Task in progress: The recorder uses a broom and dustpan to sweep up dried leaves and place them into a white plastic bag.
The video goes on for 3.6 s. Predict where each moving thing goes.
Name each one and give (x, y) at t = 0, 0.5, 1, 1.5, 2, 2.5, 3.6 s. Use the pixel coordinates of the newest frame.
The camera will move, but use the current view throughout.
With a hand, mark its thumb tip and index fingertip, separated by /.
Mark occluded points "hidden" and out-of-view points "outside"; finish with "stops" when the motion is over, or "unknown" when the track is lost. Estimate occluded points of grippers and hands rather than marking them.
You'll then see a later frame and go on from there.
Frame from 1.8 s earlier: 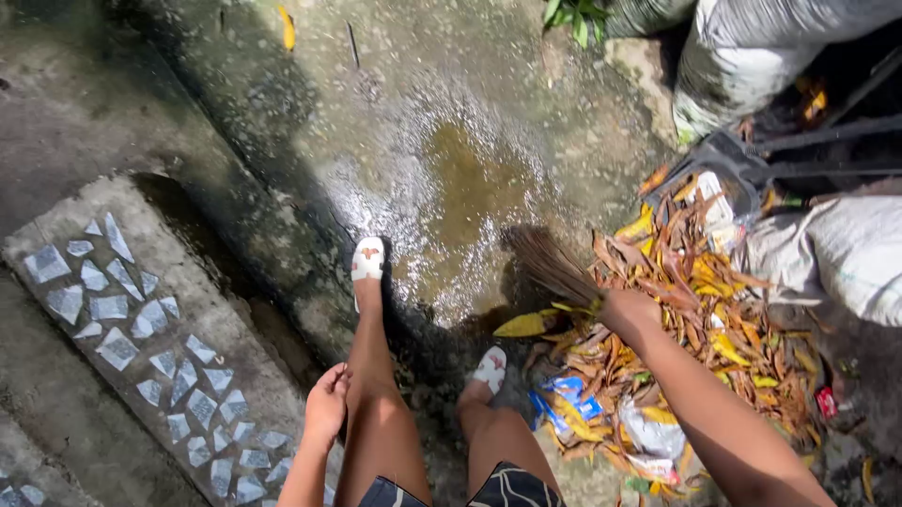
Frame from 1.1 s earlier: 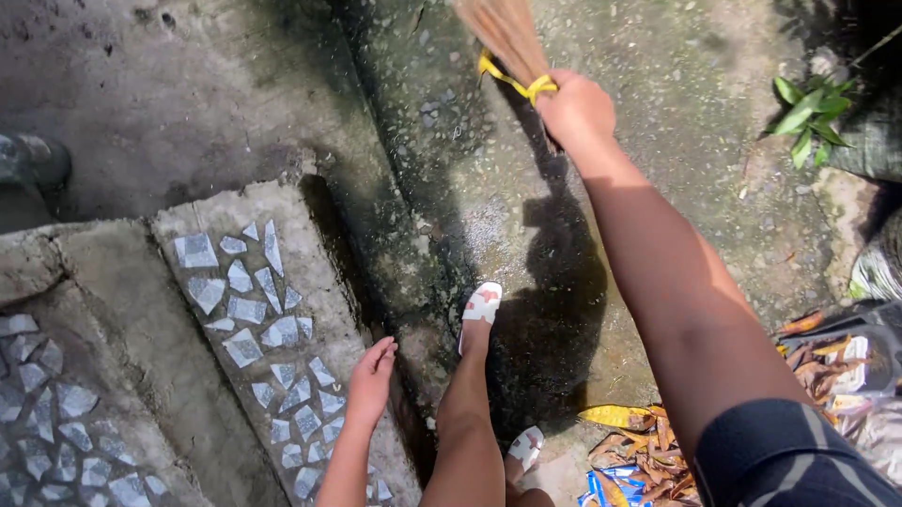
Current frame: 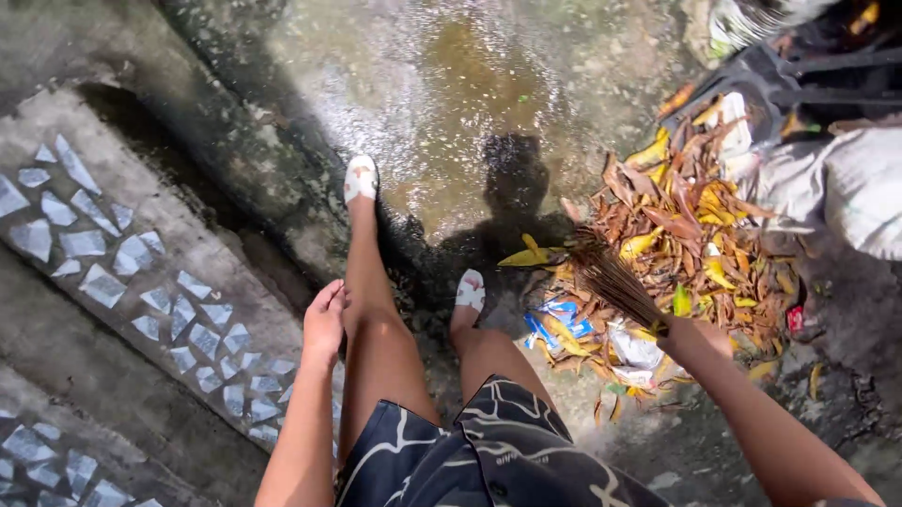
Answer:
stick broom with yellow tie: (617, 284) (607, 340) (731, 413) (770, 453) (833, 459) (880, 445) (838, 449)
gray long-handled dustpan: (733, 106) (733, 106) (733, 106) (733, 106) (733, 106) (733, 106) (759, 132)
white plastic food tray: (729, 124) (729, 124) (729, 124) (729, 124) (729, 124) (729, 124) (761, 152)
left hand: (343, 290)/(347, 280) (409, 374)/(413, 359) (417, 427)/(410, 409) (575, 353)/(569, 346) (786, 325)/(778, 314) outside outside
right hand: (659, 342)/(660, 327) (617, 418)/(622, 391) (742, 506)/(748, 482) outside outside/(801, 504) outside outside

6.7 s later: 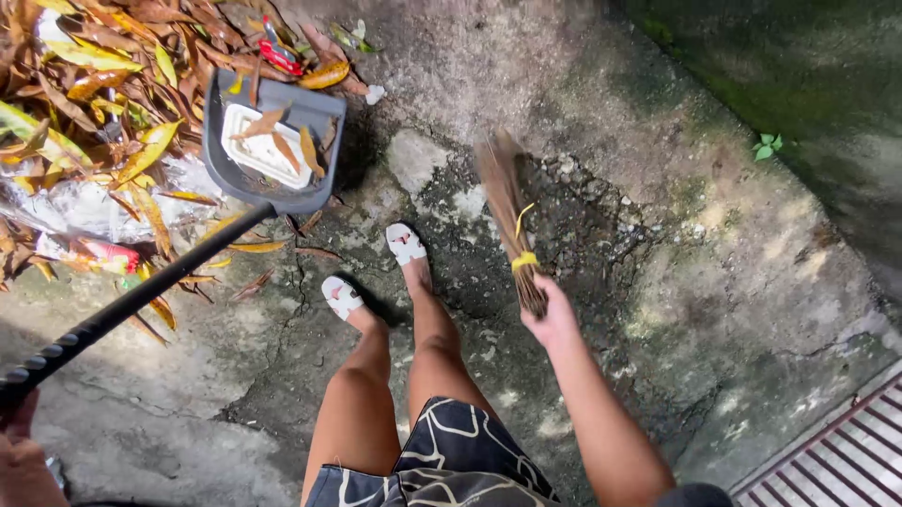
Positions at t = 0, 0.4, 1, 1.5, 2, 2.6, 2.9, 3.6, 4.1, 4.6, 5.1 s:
stick broom with yellow tie: (512, 225) (554, 202) (425, 185) (300, 204) (313, 302) (290, 359) (148, 277) (144, 296) (216, 345) (290, 309) (300, 209)
gray long-handled dustpan: hidden (237, 181) (161, 240) (113, 303) (66, 383) (117, 452) (130, 488) outside (165, 476) (188, 450) (189, 444)
white plastic food tray: hidden (228, 179) (153, 242) (105, 309) (53, 389) (108, 459) (126, 495) outside (157, 484) (187, 456) (187, 449)
right hand: (541, 274)/(537, 276) (570, 231)/(562, 232) (477, 232)/(467, 233) (354, 263)/(352, 254) (346, 294)/(352, 288) (315, 350)/(323, 343) (176, 266)/(189, 255) (163, 278)/(173, 265) (242, 342)/(260, 322) (312, 287)/(317, 277) (355, 202)/(373, 192)

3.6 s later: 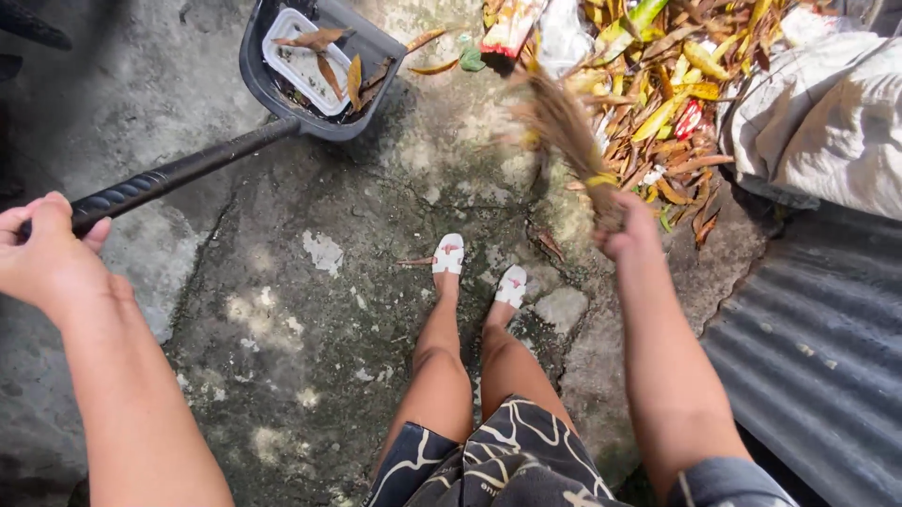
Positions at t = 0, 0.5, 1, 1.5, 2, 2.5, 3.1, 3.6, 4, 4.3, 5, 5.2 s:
stick broom with yellow tie: (578, 148) (565, 248) (532, 267) (665, 324) (766, 373) (704, 271) (836, 280) (771, 230) (778, 239) (782, 239) (786, 247) (802, 251)
gray long-handled dustpan: (321, 70) (334, 105) (362, 133) (448, 199) (579, 242) (639, 226) (605, 210) (678, 201) (691, 199) (707, 191) (707, 194) (690, 213)
white plastic food tray: (307, 62) (324, 93) (354, 131) (441, 196) (575, 235) (636, 219) (601, 206) (675, 195) (690, 187) (703, 179) (705, 181) (685, 200)
left hand: (55, 194)/(42, 207) (77, 194)/(77, 198) (112, 238)/(117, 239) (251, 243)/(237, 249) (447, 234)/(438, 235) (534, 252)/(523, 251) (508, 251)/(495, 250) (644, 240)/(635, 222) (689, 229)/(691, 199) (737, 220)/(741, 193) (758, 215)/(760, 183) (685, 182)/(672, 159)
right hand: (613, 192)/(613, 194) (609, 311)/(602, 307) (575, 308)/(575, 306) (701, 396)/(688, 393) (788, 456)/(770, 445) (713, 301)/(704, 303) (844, 301)/(832, 299) (767, 262)/(761, 262) (778, 274)/(770, 274) (782, 276)/(770, 276) (787, 279)/(778, 279) (806, 277)/(795, 276)

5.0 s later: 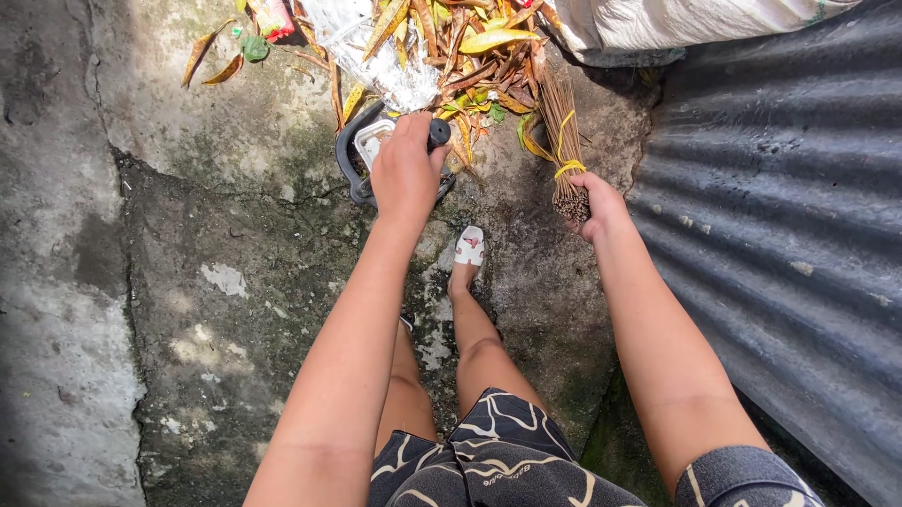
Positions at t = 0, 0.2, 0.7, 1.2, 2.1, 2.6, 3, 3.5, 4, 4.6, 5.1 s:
stick broom with yellow tie: (562, 145) (573, 144) (532, 131) (442, 209) (454, 162) (494, 198) (500, 38) (453, 202) (544, 95) (417, 203) (493, 223)
gray long-handled dustpan: (383, 152) (404, 168) (386, 170) (367, 176) (367, 170) (356, 176) (348, 164) (358, 168) (359, 173) (360, 181) (362, 190)
white plastic food tray: (372, 141) (391, 158) (385, 160) (376, 161) (372, 158) (352, 145) (347, 135) (353, 138) (357, 138) hidden hidden
left hand: (447, 150)/(429, 119) (378, 142)/(354, 125) (319, 236)/(318, 225) (351, 213)/(338, 206) (354, 199)/(337, 194) (364, 194)/(345, 190) (360, 193)/(347, 188) (373, 199)/(354, 191) (374, 199)/(356, 190) (371, 211)/(354, 198) (371, 216)/(355, 203)
right hand: (574, 176)/(569, 179) (584, 170)/(580, 171) (530, 173)/(532, 172) (474, 271)/(475, 253) (477, 217)/(481, 198) (560, 281)/(565, 240) (524, 93)/(533, 77) (493, 255)/(493, 237) (586, 144)/(583, 126) (457, 262)/(458, 239) (560, 286)/(552, 258)

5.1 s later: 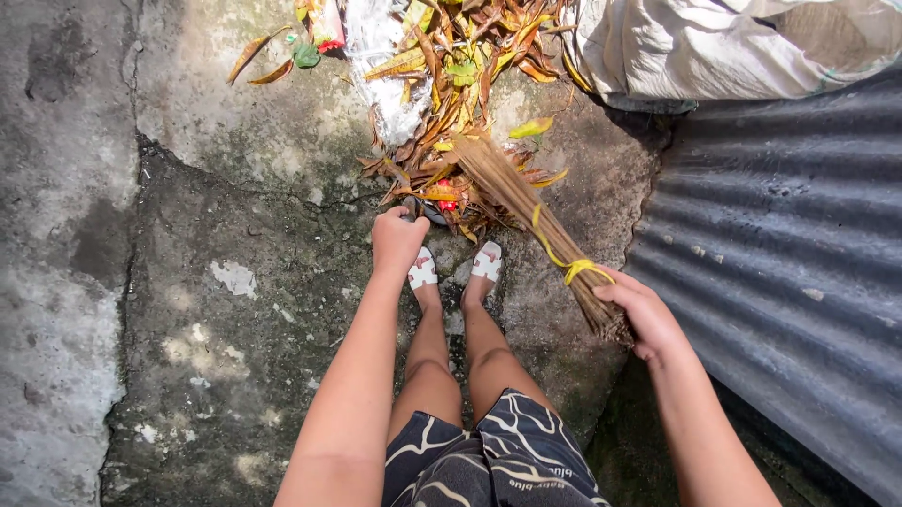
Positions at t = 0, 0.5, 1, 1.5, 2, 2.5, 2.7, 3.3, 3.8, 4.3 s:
stick broom with yellow tie: (538, 232) (544, 248) (605, 303) (591, 327) (543, 253) (467, 241) (474, 245) (556, 191) (508, 254) (542, 303)
gray long-handled dustpan: (426, 194) (431, 201) (440, 219) (440, 219) (437, 217) (435, 219) (425, 215) (456, 218) (463, 237) (488, 261)
left hand: (422, 222)/(404, 211) (417, 224)/(380, 217) (481, 302)/(503, 317) (488, 280)/(477, 268) (419, 248)/(403, 232) (426, 242)/(402, 229) (407, 231)/(386, 223) (437, 244)/(413, 237) (366, 250)/(359, 251) (320, 307)/(323, 306)
right hand: (601, 289)/(590, 266) (601, 313)/(590, 288) (641, 385)/(637, 356) (613, 360)/(605, 363) (556, 255)/(545, 252) (472, 280)/(464, 274) (494, 296)/(490, 279) (548, 224)/(551, 222) (533, 316)/(536, 291) (579, 397)/(585, 347)

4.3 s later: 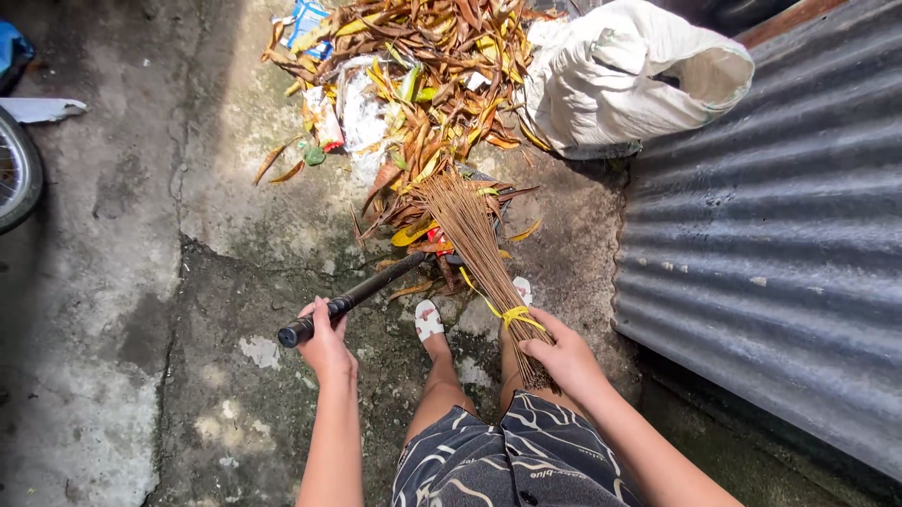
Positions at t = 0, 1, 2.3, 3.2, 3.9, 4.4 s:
stick broom with yellow tie: (486, 275) (639, 275) (674, 220) stops
gray long-handled dustpan: (437, 242) (422, 232) (556, 133) (634, 122) (676, 171) (567, 218)
white woven sack: (631, 77) (631, 77) (631, 77) (631, 77) (631, 77) (640, 60)
left hand: (317, 302)/(320, 304) (293, 256)/(293, 256) (429, 205)/(435, 216) (696, 208)/(707, 169) (659, 82)/(646, 59) (591, 54)/(589, 54)
right hand: (524, 345)/(530, 311) (741, 355)/(724, 312) (488, 249)/(482, 203) (580, 200)/(586, 184) (748, 281)/(763, 262) (699, 400)/(698, 385)

